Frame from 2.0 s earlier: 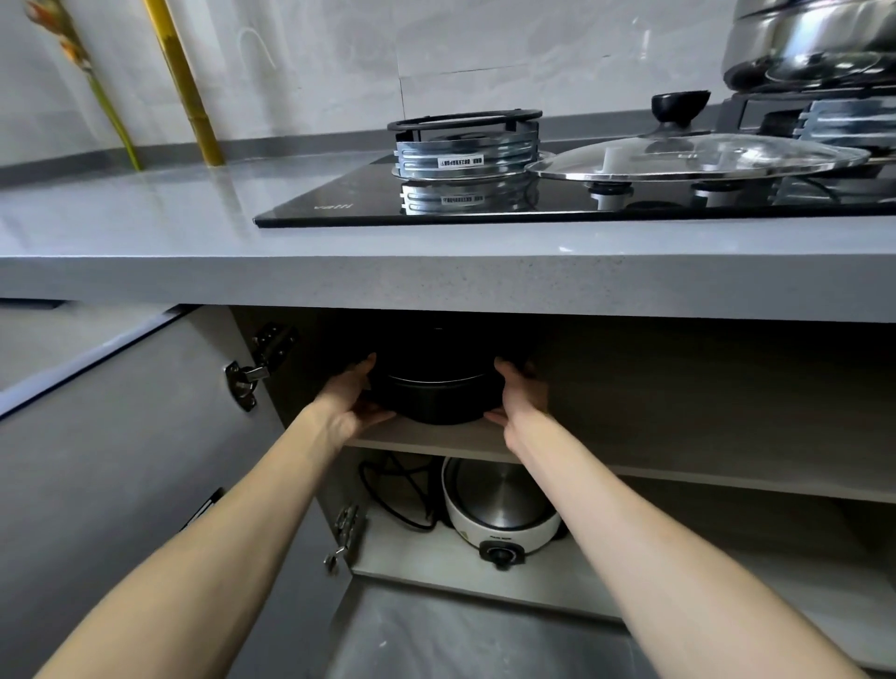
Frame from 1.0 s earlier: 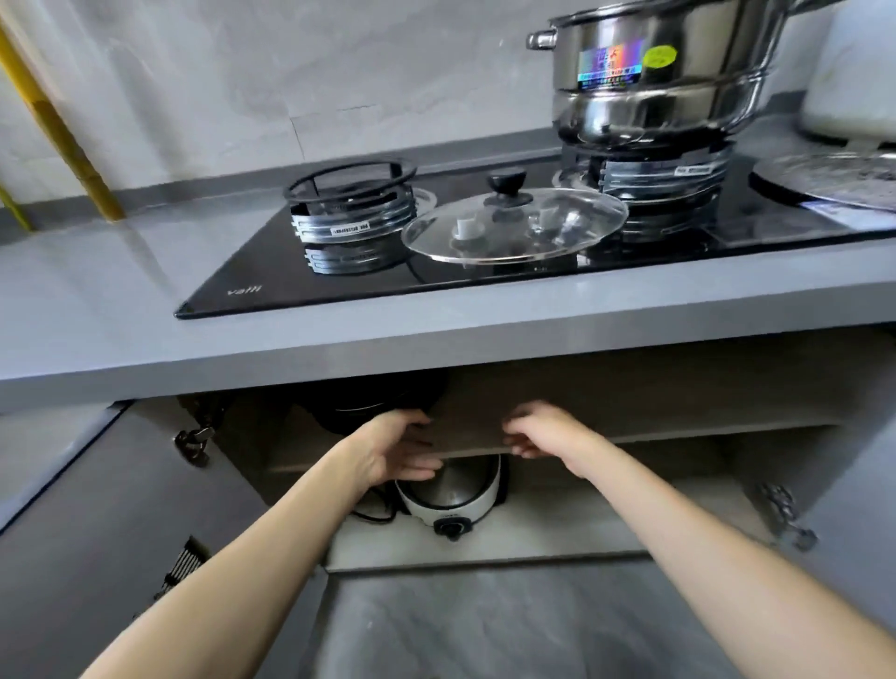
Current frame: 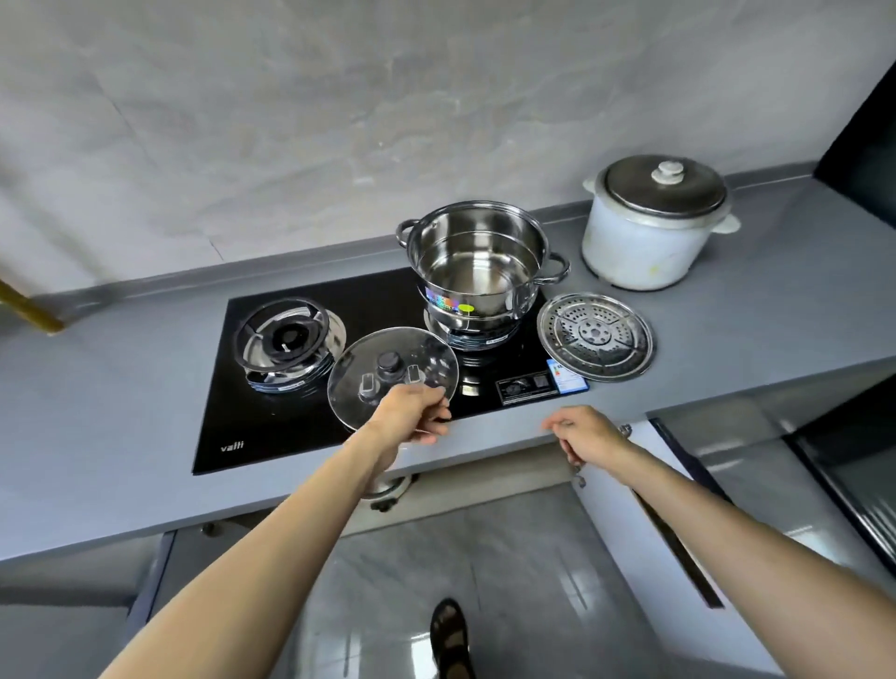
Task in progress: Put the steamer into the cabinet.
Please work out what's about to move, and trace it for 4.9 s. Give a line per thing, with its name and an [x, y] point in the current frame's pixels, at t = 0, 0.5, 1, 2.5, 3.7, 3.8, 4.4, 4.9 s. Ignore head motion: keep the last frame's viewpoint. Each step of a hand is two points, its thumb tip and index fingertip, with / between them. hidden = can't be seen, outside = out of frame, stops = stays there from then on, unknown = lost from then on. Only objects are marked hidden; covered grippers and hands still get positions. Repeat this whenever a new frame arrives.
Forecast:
perforated steel steamer plate: [595, 336] [596, 332] [591, 343] [579, 219] [472, 273] [473, 275] stops
left hand: [442, 389]/[445, 404] [488, 327]/[497, 332] [532, 328]/[536, 335] [517, 220]/[517, 241] [442, 287]/[437, 282] stops
right hand: [563, 426]/[547, 433] [600, 369]/[604, 354] [597, 351]/[601, 340] [579, 191]/[583, 215] [476, 253]/[492, 261] [475, 257]/[491, 265] [476, 274]/[484, 277] [477, 273]/[487, 278]

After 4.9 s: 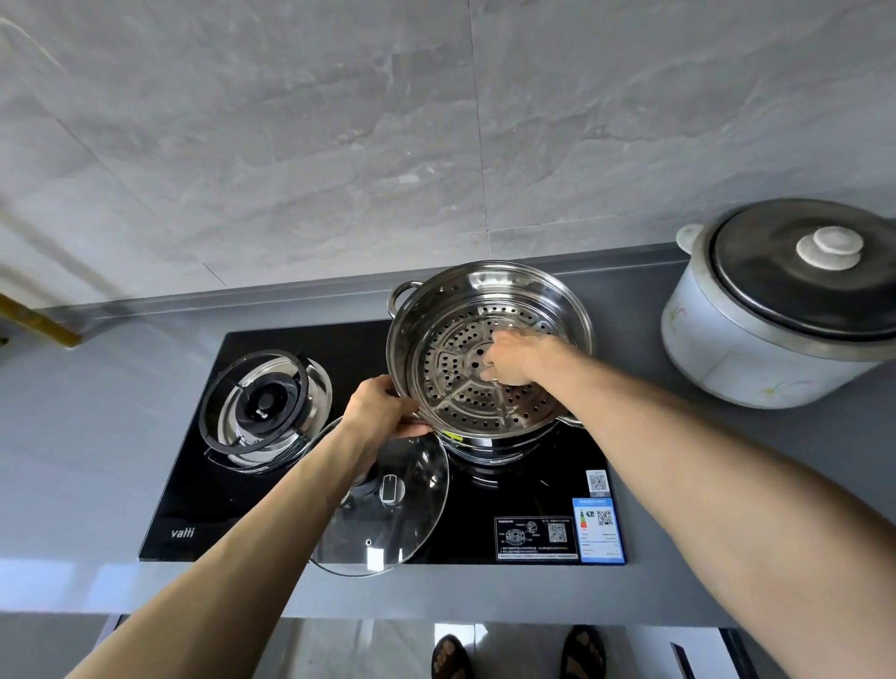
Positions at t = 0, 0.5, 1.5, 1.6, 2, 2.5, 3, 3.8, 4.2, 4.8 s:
glass lid with black knob: [372, 493] [372, 493] [358, 492] [349, 495] [255, 476] [438, 322] [489, 346] [491, 347] [496, 351] [487, 347]
left hand: [417, 409]/[421, 394] [402, 386]/[402, 389] [357, 487]/[349, 466] [344, 485]/[338, 470] [269, 434]/[264, 434] [436, 294]/[430, 278] [487, 324]/[481, 305] [495, 331]/[485, 312] [469, 312]/[442, 292] [387, 356]/[411, 369]
right hand: [484, 373]/[501, 373] [475, 378]/[506, 369] [477, 377]/[492, 375] [477, 374]/[492, 375] [398, 339]/[423, 353] [542, 308]/[538, 312] [573, 354]/[576, 336] [585, 371]/[606, 385] [563, 381]/[580, 380] [573, 383]/[572, 387]

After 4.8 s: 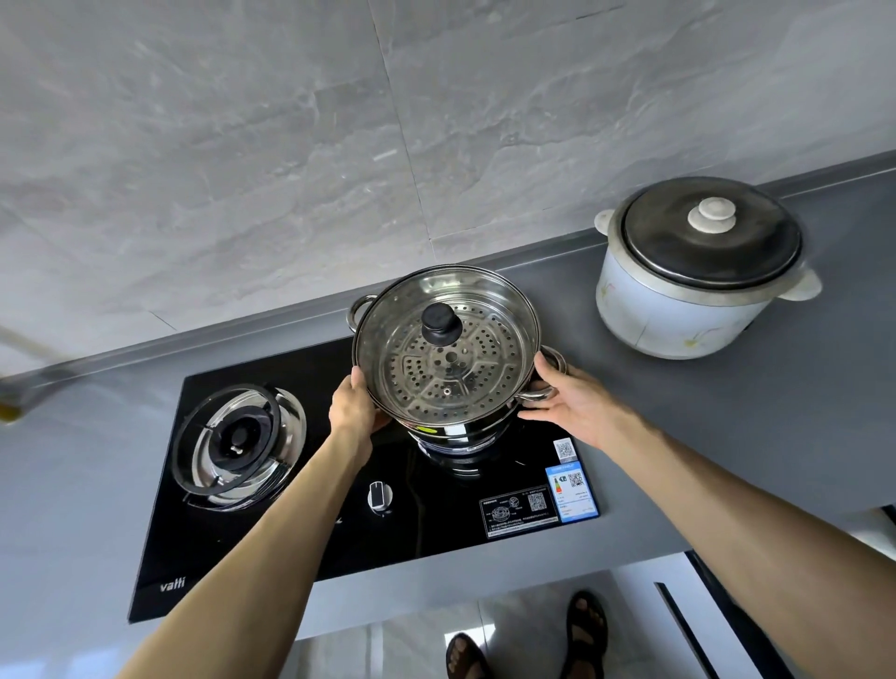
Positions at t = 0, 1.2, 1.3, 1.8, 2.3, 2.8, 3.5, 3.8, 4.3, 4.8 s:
steel steamer pot: [448, 360] [454, 589] outside outside outside [528, 639] [477, 572] [467, 551] [453, 534] [452, 530]
perforated steel steamer plate: [449, 360] [462, 533] [481, 611] outside outside [530, 584] [476, 518] hidden hidden hidden
glass lid with black knob: [445, 343] [451, 577] [476, 677] outside outside [530, 617] [476, 551] [465, 532] [450, 516] [449, 510]
left hand: [355, 368]/[379, 377] [313, 593]/[346, 614] [318, 677]/outside outside outside [458, 597]/[471, 598] [408, 554]/[420, 544] [404, 553]/[405, 534] [392, 559]/[395, 541] [397, 561]/[400, 547]
right hand: [526, 362]/[526, 367] outside/[586, 637] outside outside outside [594, 678]/[598, 675] [515, 596]/[521, 567] [492, 564]/[497, 561] [479, 533]/[480, 524] [475, 531]/[475, 521]

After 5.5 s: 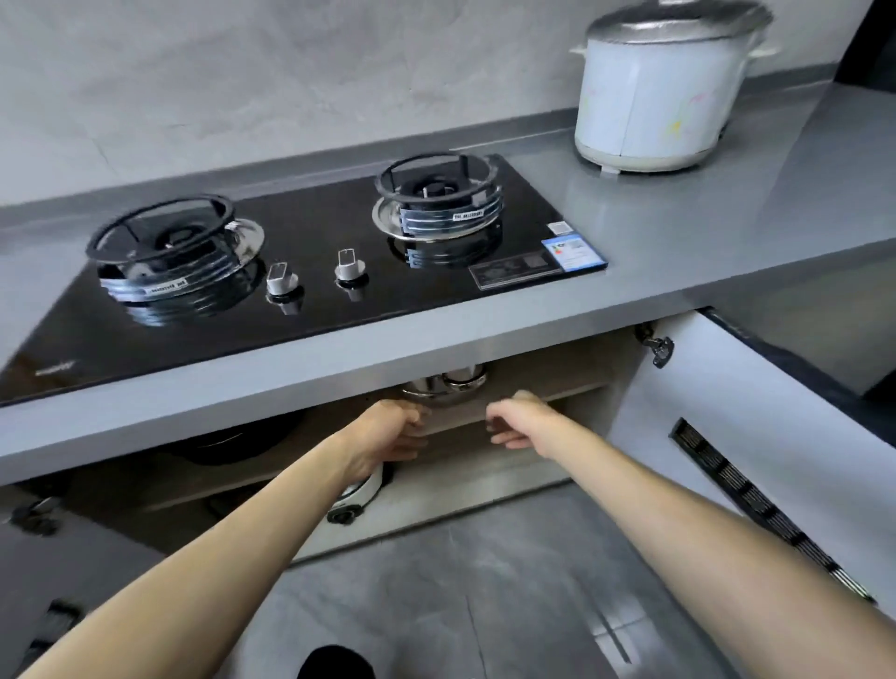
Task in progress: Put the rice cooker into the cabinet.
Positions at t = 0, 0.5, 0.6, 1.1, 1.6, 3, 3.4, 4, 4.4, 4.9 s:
white rice cooker: [664, 87] [664, 87] [664, 87] [664, 87] [664, 87] [675, 10] [673, 5] [836, 48] [764, 400] [572, 516]
left hand: [417, 420]/[430, 418] [549, 220]/[569, 228] [594, 115]/[616, 132] outside outside/[623, 9] outside outside outside [554, 248]/[589, 288] [485, 446]/[491, 452]
right hand: [485, 412]/[492, 411] [718, 266]/[698, 277] [802, 180]/[783, 187] [878, 5]/[838, 9] outside/[793, 27] outside/[774, 2] outside outside outside [703, 575]/[680, 606]

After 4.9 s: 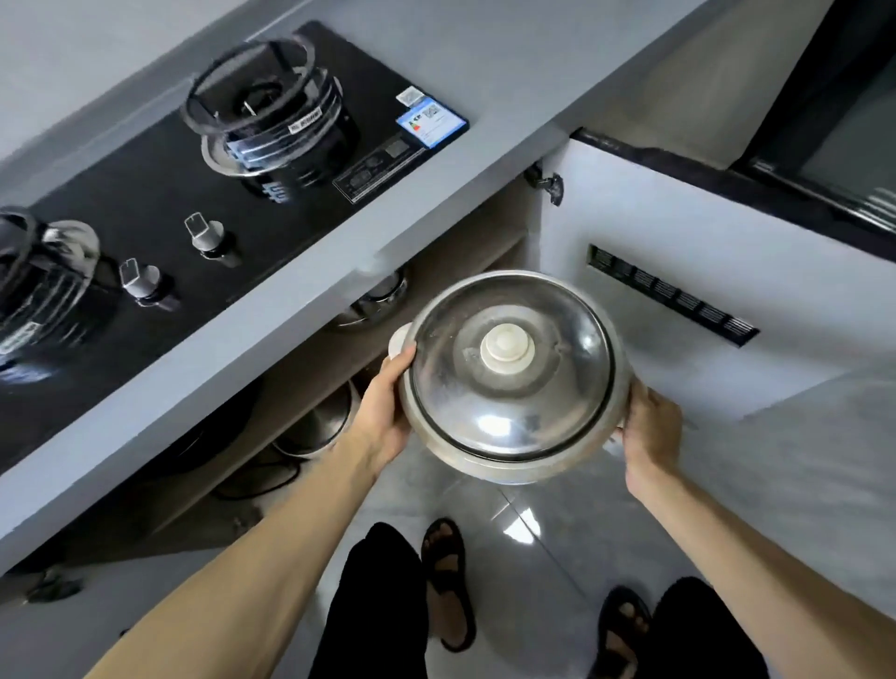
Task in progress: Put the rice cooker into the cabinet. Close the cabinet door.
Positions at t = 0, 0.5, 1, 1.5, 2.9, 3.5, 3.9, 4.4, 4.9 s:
white rice cooker: [512, 375] [479, 392] [467, 382] [450, 366] [421, 335] [432, 329] stops
right-hinged vented cabinet door: [707, 287] [707, 287] [707, 287] [707, 287] [707, 287] [707, 287] [707, 287] [709, 272] [581, 334]
left hand: [420, 353]/[432, 352] [427, 368]/[439, 363] [416, 353]/[428, 350] [390, 356]/[400, 354] [395, 365]/[396, 342] [428, 366]/[432, 368] [483, 353]/[490, 353] [458, 357]/[470, 354] [380, 363]/[392, 364]
right hand: [620, 375]/[608, 404] [541, 403]/[527, 408] [520, 385]/[510, 379] [494, 366]/[490, 366] [442, 322]/[441, 326] [477, 361]/[478, 363] [596, 344]/[577, 348] [762, 233]/[802, 205] [570, 336]/[607, 327]

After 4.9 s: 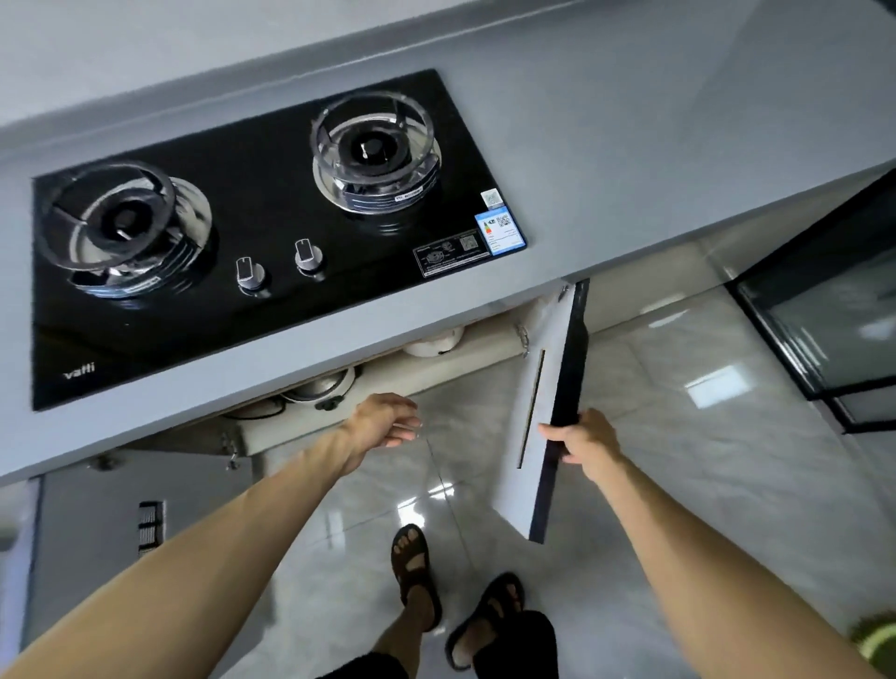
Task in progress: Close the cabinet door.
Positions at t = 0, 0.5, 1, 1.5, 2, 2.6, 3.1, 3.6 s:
right-hinged vented cabinet door: [546, 413] [451, 365] [469, 345] stops
left-hinged vented cabinet door: [126, 525] [126, 525] [126, 525] [27, 634] [30, 646] [174, 489] [209, 424] [213, 424]
left hand: [411, 412]/[416, 410] [315, 424]/[325, 421] [296, 479]/[307, 474] [55, 610]/[32, 608] [35, 641]/[21, 657] [223, 479]/[229, 473] [240, 418]/[240, 396] [240, 413]/[232, 396]
right hand: [537, 429]/[563, 428] [429, 363]/[443, 360] [436, 366]/[433, 331] [311, 496]/[305, 488] [260, 563]/[255, 561] [374, 479]/[367, 475] [402, 416]/[395, 415] [406, 388]/[396, 379]

